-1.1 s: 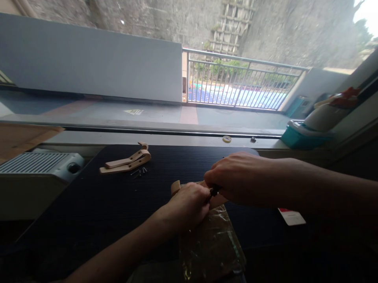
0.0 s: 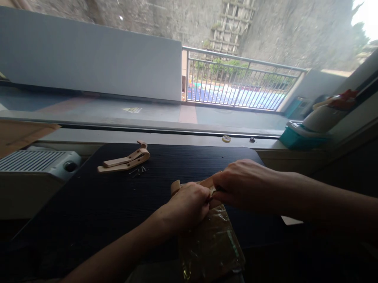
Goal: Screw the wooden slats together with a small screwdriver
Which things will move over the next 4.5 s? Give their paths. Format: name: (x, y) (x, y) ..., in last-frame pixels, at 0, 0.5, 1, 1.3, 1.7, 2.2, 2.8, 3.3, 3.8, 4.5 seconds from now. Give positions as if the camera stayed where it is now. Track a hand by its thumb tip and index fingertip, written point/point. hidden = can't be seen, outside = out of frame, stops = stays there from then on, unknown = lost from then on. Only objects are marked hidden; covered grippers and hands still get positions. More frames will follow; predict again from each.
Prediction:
small black screwdriver: (215, 190) (210, 194) (210, 195) (213, 192) (213, 192) (208, 199) (207, 199) (209, 196) (210, 197) (207, 199)
right hand: (222, 195)/(226, 202) (221, 195)/(222, 200) (219, 197)/(219, 204) (216, 193)/(224, 199) (219, 192)/(225, 196) (218, 194)/(223, 199) (213, 195)/(221, 200) (218, 199)/(218, 202) (222, 197)/(223, 202) (213, 197)/(218, 202)

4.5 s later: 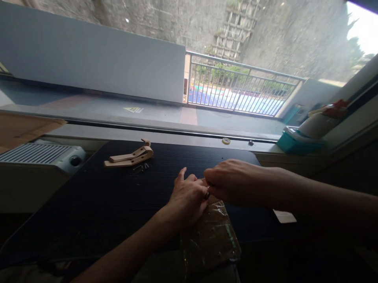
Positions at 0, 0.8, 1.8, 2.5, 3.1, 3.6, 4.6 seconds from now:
left hand: (207, 198)/(208, 204) (182, 208)/(187, 191) stops
right hand: (214, 190)/(219, 195) (214, 189)/(223, 194) (216, 187)/(220, 190) (221, 189)/(221, 190) (223, 188)/(221, 192) (219, 185)/(222, 192) (215, 188)/(223, 194)

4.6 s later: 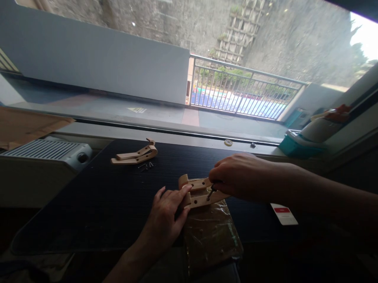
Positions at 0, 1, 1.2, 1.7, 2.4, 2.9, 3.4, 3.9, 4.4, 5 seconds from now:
small black screwdriver: (213, 189) (213, 188) (212, 191) (212, 188) (216, 191) (217, 184) (218, 184) (218, 186) (217, 185) (217, 180)
curved wooden slat assembly: (202, 193) (202, 192) (202, 192) (201, 192) (208, 197) stops
left hand: (184, 207)/(191, 187) (184, 206)/(191, 187) (185, 206)/(191, 187) (184, 206)/(191, 187) (208, 203)/(203, 211) (209, 206)/(201, 215) (211, 206)/(203, 211) stops
right hand: (219, 186)/(227, 191) (220, 188)/(223, 191) (218, 186)/(226, 189) (217, 184)/(223, 190) (218, 188)/(216, 185) (215, 184)/(215, 177) (215, 180)/(217, 176) (215, 182)/(216, 177) (215, 181)/(213, 175) (214, 176)/(211, 170)

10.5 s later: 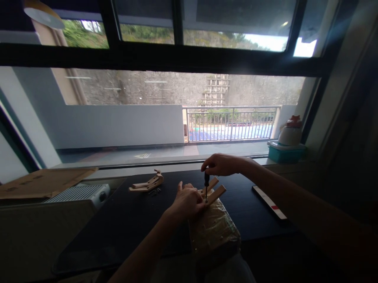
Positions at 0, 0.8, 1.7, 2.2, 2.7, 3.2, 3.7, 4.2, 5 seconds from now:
left hand: (209, 204)/(204, 209) (209, 204)/(203, 211) (195, 207)/(188, 195) (195, 206)/(188, 193) (206, 204)/(206, 199) (208, 202)/(209, 204) (208, 202)/(207, 202) (208, 202)/(206, 204) (209, 202)/(207, 206)

